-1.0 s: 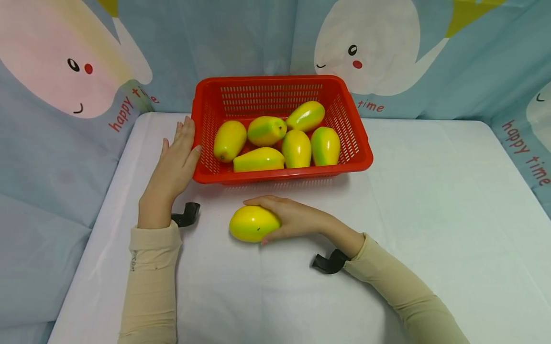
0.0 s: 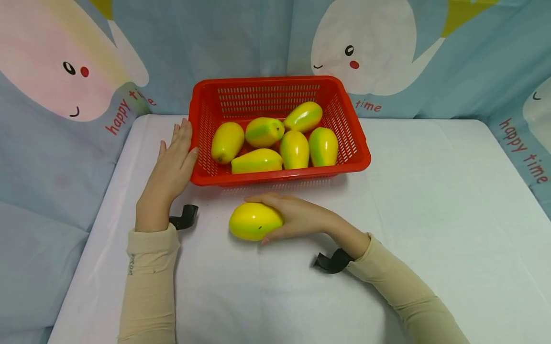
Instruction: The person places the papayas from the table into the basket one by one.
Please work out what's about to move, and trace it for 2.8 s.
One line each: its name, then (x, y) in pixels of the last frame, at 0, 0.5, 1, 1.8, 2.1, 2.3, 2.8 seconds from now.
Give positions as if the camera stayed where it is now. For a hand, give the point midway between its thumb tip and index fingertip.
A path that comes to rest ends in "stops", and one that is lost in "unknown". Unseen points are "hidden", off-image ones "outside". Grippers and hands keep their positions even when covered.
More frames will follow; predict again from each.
yellow papaya: (256, 222) (264, 210) (274, 197) (305, 155) (321, 138) stops
right hand: (248, 223) (257, 212) (268, 199) (299, 154) (316, 133) (317, 134) (316, 138)

